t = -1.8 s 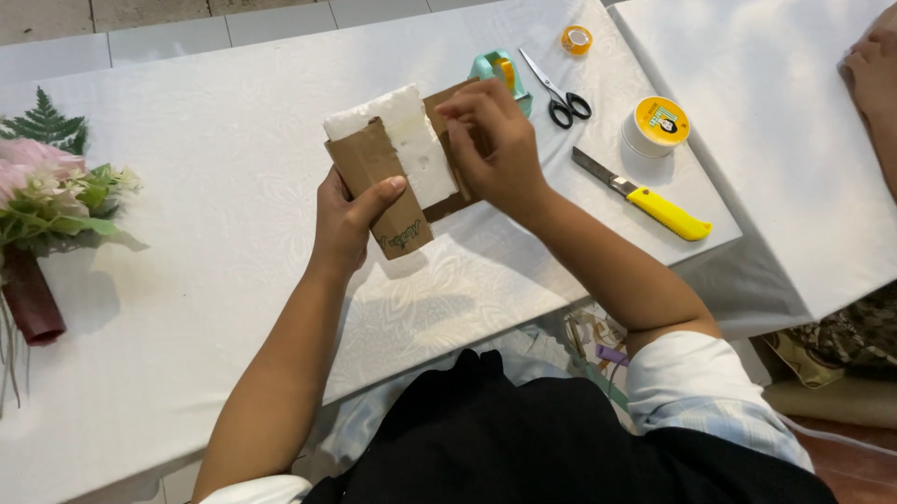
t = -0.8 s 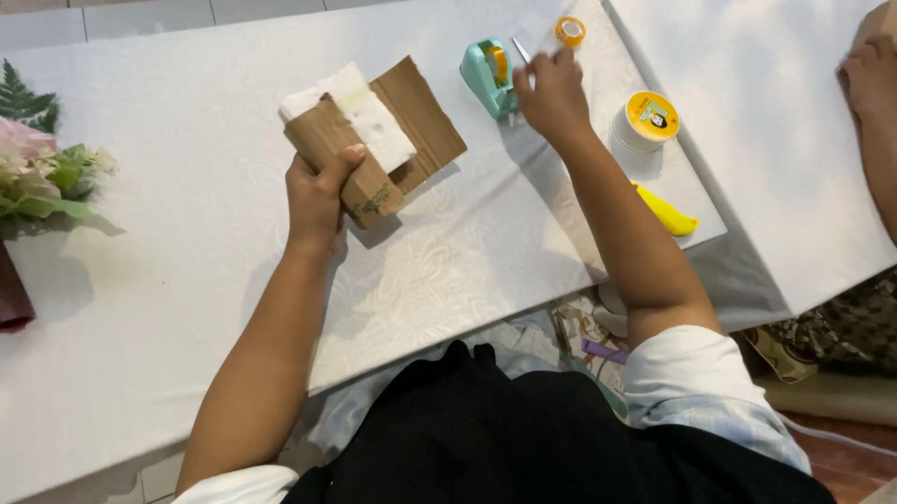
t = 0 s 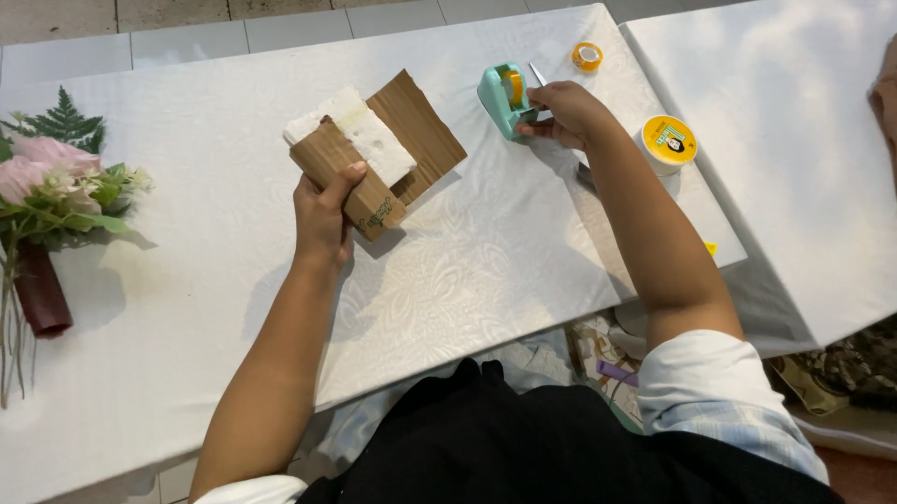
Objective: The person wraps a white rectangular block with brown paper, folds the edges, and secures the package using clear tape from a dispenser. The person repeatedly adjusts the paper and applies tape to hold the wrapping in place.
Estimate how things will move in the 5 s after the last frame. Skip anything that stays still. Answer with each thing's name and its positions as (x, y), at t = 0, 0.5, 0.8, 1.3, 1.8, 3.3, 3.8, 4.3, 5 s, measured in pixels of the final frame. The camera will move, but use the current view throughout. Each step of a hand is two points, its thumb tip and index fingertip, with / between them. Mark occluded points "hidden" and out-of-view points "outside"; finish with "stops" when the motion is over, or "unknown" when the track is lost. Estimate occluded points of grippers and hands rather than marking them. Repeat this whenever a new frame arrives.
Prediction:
white foam block wrapped in brown cardboard: (370, 151) (368, 149) (355, 143) (362, 149) (372, 161) (366, 155) (360, 152) (371, 171) (396, 171)
strip of clear tape: hidden (534, 123) (529, 125) (534, 126) (492, 158) hidden hidden hidden hidden
left hand: (361, 165)/(343, 155) (369, 160)/(340, 154) (363, 156)/(330, 149) (367, 159)/(339, 149) (371, 169)/(349, 159) (378, 173)/(345, 159) (367, 173)/(340, 150) (372, 184)/(362, 157) (407, 197)/(387, 173)
right hand: (530, 89)/(531, 99) (536, 108)/(539, 128) (527, 123)/(528, 139) (526, 125)/(539, 147) (487, 156)/(503, 162) (401, 187)/(431, 167) (384, 180)/(400, 135) (385, 222)/(390, 97) (399, 223)/(399, 92)

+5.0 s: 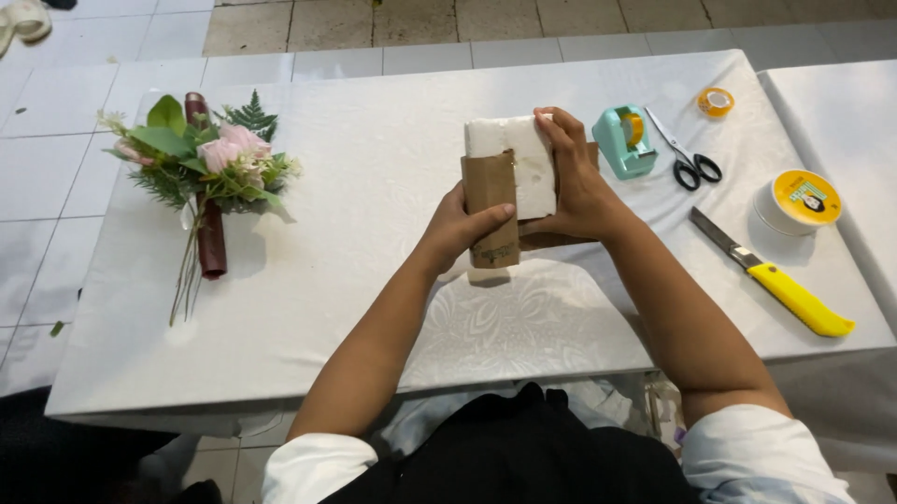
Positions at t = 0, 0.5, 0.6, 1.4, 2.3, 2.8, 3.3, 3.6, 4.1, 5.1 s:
white foam block wrapped in brown cardboard: (516, 185) (516, 186) (519, 189) (518, 189) (514, 177) (513, 177) (518, 186) (519, 186) (530, 197) (571, 197)
strip of clear tape: hidden hidden hidden hidden hidden (559, 157) (535, 168) (537, 168) (559, 167) hidden
left hand: (524, 208)/(504, 187) (522, 212)/(500, 188) (516, 189)/(506, 185) (511, 196)/(508, 181) (522, 189)/(500, 186) (510, 189)/(501, 180) (526, 190)/(509, 188) (529, 193)/(511, 191) (529, 202)/(521, 194) (581, 193)/(552, 190)
right hand: (507, 232)/(535, 114) (512, 239)/(546, 111) (513, 240)/(548, 111) (515, 244)/(548, 116) (545, 146)/(555, 156) (563, 153)/(574, 158) (529, 167)/(558, 167) (528, 165)/(561, 168) (555, 168)/(583, 166) (599, 169)/(625, 149)

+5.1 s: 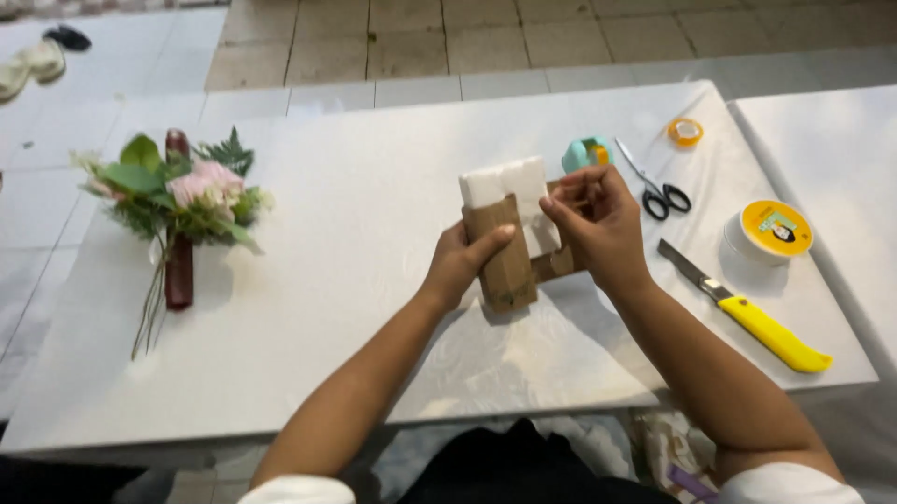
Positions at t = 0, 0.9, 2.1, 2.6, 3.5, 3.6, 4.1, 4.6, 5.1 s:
white foam block wrapped in brown cardboard: (514, 228) (515, 231) (516, 236) (515, 238) (516, 234) (516, 234) (516, 234) (485, 206) (463, 198)
strip of clear tape: hidden (547, 204) (535, 221) (533, 223) (540, 218) (537, 221) (531, 225) (525, 230) (516, 250)
left hand: (522, 224)/(503, 220) (509, 238)/(510, 233) (531, 246)/(516, 237) (530, 249)/(517, 241) (517, 248)/(513, 223) (516, 247)/(514, 236) (514, 244)/(512, 235) (471, 216)/(467, 210) (443, 202)/(441, 204)
right hand: (537, 201)/(562, 181) (540, 214)/(559, 199) (522, 228)/(550, 211) (523, 228)/(550, 212) (530, 223)/(551, 205) (549, 213)/(550, 198) (530, 221)/(549, 199) (534, 219)/(532, 227) (526, 252)/(532, 248)

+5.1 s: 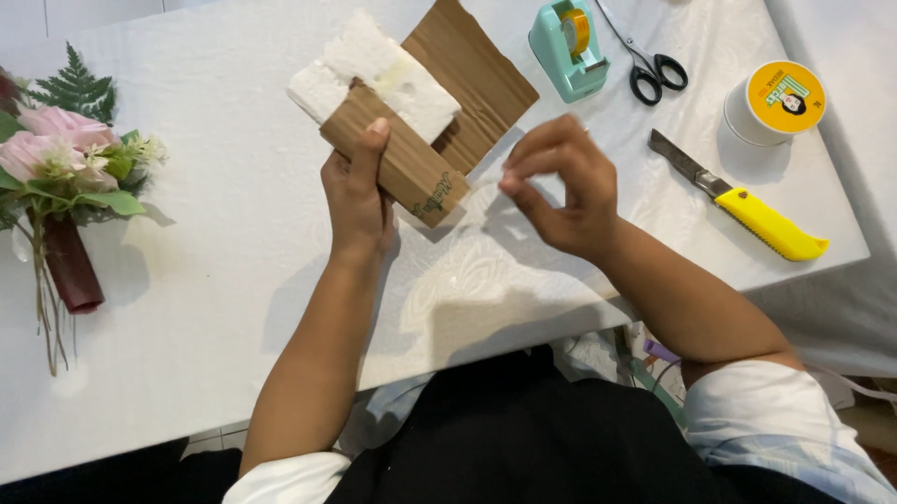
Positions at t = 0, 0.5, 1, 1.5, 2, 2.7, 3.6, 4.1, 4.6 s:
white foam block wrapped in brown cardboard: (406, 112) (447, 129) (451, 132) (449, 133) (453, 136) (452, 137) (458, 137) (461, 137) (422, 112)
strip of clear tape: (485, 182) (495, 154) (491, 154) (502, 153) (495, 157) (491, 157) (496, 148) hidden hidden
left hand: (380, 123)/(379, 123) (444, 155)/(437, 145) (449, 158)/(440, 141) (446, 155)/(439, 137) (459, 152)/(442, 145) (456, 152)/(439, 144) (465, 158)/(445, 142) (467, 159)/(448, 145) (400, 129)/(401, 118)
right hand: (498, 183)/(505, 176) (489, 156)/(503, 154) (483, 155)/(497, 156) (500, 153)/(517, 154) (485, 161)/(504, 160) (475, 163)/(508, 149) (505, 134)/(515, 130) (467, 173)/(516, 119) (606, 32)/(597, 53)

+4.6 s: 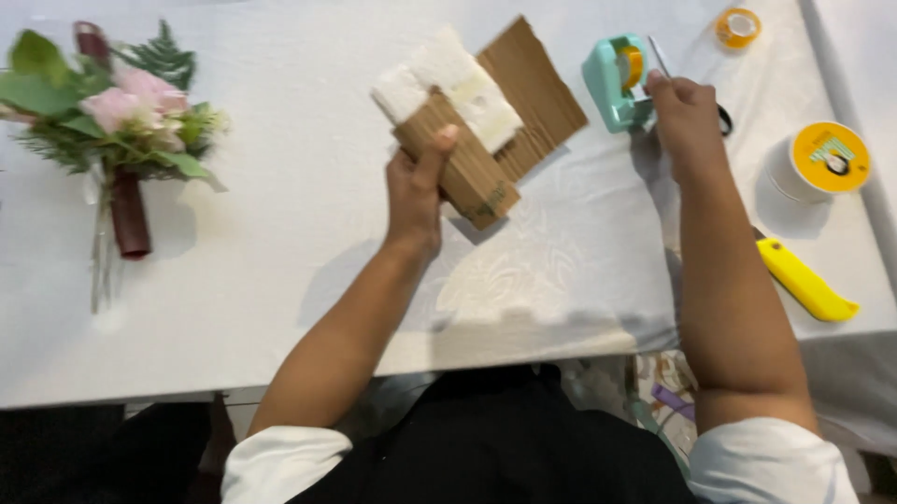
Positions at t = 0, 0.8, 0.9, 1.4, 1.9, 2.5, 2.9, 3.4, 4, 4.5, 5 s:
white foam block wrapped in brown cardboard: (472, 120) (522, 149) (521, 150) (518, 150) (501, 139) (503, 144) (505, 150) (506, 151) (508, 143) (501, 142) (497, 137)
strip of clear tape: hidden hidden hidden (650, 112) (644, 110) (632, 107) (529, 138) (526, 148) (527, 159) (530, 151) (524, 157)
left hand: (451, 132)/(451, 124) (501, 161)/(496, 147) (499, 163)/(494, 149) (497, 162)/(492, 150) (479, 148)/(475, 137) (482, 151)/(480, 135) (510, 179)/(486, 170) (521, 184)/(496, 170) (526, 198)/(489, 183) (521, 197)/(481, 183) (520, 191)/(475, 182)
right hand: (654, 73)/(643, 92) (668, 66)/(656, 95) (671, 69)/(655, 105) (672, 81)/(662, 93) (642, 117)/(663, 139) (632, 106)/(654, 132) (525, 150)/(555, 179) (522, 157)/(550, 190) (525, 161)/(559, 196) (529, 144)/(549, 190) (525, 145)/(531, 185)

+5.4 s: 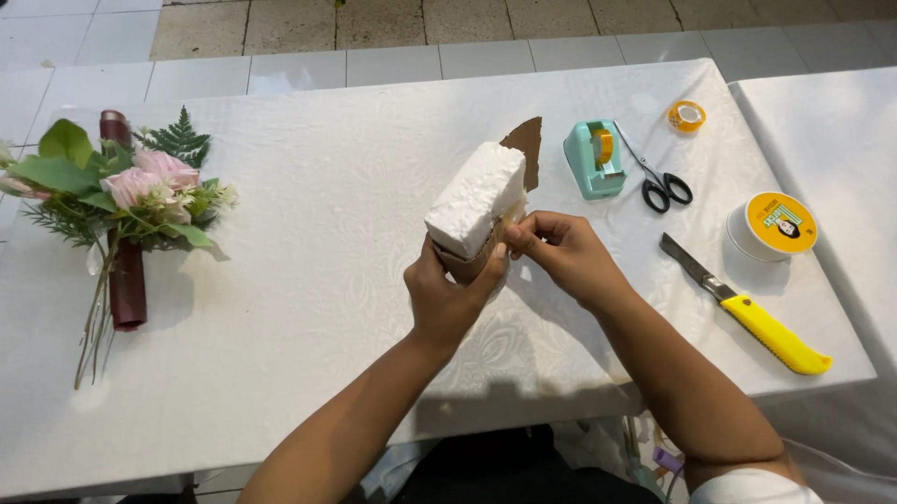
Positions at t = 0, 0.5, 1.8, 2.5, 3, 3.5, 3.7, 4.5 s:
white foam block wrapped in brown cardboard: (481, 204) (483, 206) (462, 201) (488, 215) (487, 213) (501, 250) (502, 253) (498, 236)
strip of clear tape: (502, 231) (505, 231) (506, 222) (486, 216) hidden hidden hidden hidden
left hand: (502, 250)/(464, 245) (504, 251)/(461, 243) (448, 198)/(443, 202) (475, 212)/(469, 214) (474, 220)/(466, 213) (494, 245)/(499, 228) (497, 250)/(501, 231) (525, 237)/(487, 216)
right hand: (504, 223)/(508, 248) (503, 229)/(513, 252) (514, 227)/(521, 212) (510, 244)/(485, 215) (571, 212)/(579, 169) (575, 198)/(479, 204) (554, 224)/(522, 184) (531, 213)/(527, 179)

